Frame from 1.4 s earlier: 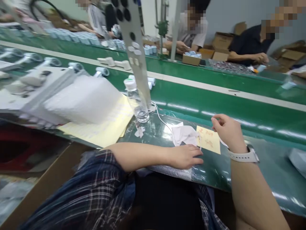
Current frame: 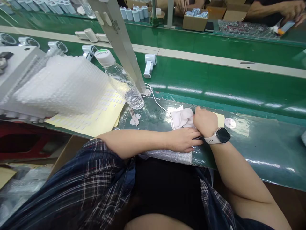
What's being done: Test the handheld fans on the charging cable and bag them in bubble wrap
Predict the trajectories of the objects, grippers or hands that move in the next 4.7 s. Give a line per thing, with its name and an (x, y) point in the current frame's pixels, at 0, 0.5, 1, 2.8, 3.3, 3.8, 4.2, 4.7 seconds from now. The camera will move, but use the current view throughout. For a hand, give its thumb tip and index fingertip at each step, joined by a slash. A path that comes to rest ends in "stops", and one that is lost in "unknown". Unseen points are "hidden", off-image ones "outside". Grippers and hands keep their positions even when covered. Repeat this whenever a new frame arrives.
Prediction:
white cloth: (183, 118) (183, 118) (183, 116) (142, 110) stops
white charging cable: (167, 112) (167, 112) (167, 113) (176, 135) (174, 131) (171, 127) (173, 126) (175, 139)
light blue handheld fan: (150, 65) (150, 65) (150, 65) (150, 65) (168, 65) (162, 66) (180, 67) (166, 91)
light blue handheld fan: (140, 61) (140, 61) (140, 61) (140, 61) (140, 61) (155, 58) (186, 52) hidden
left hand: (194, 150)/(200, 144) (194, 149)/(201, 144) (194, 141)/(198, 134) (187, 124)/(192, 115) (174, 70)/(168, 66) (161, 70)/(154, 67) (181, 70)/(177, 70) (150, 87)/(169, 97)
right hand: (198, 113)/(198, 114) (198, 113)/(199, 113) (198, 113)/(199, 113) (202, 118)/(204, 120) (195, 110)/(196, 111) (195, 110)/(194, 110) (197, 107)/(197, 108) (184, 124)/(183, 126)

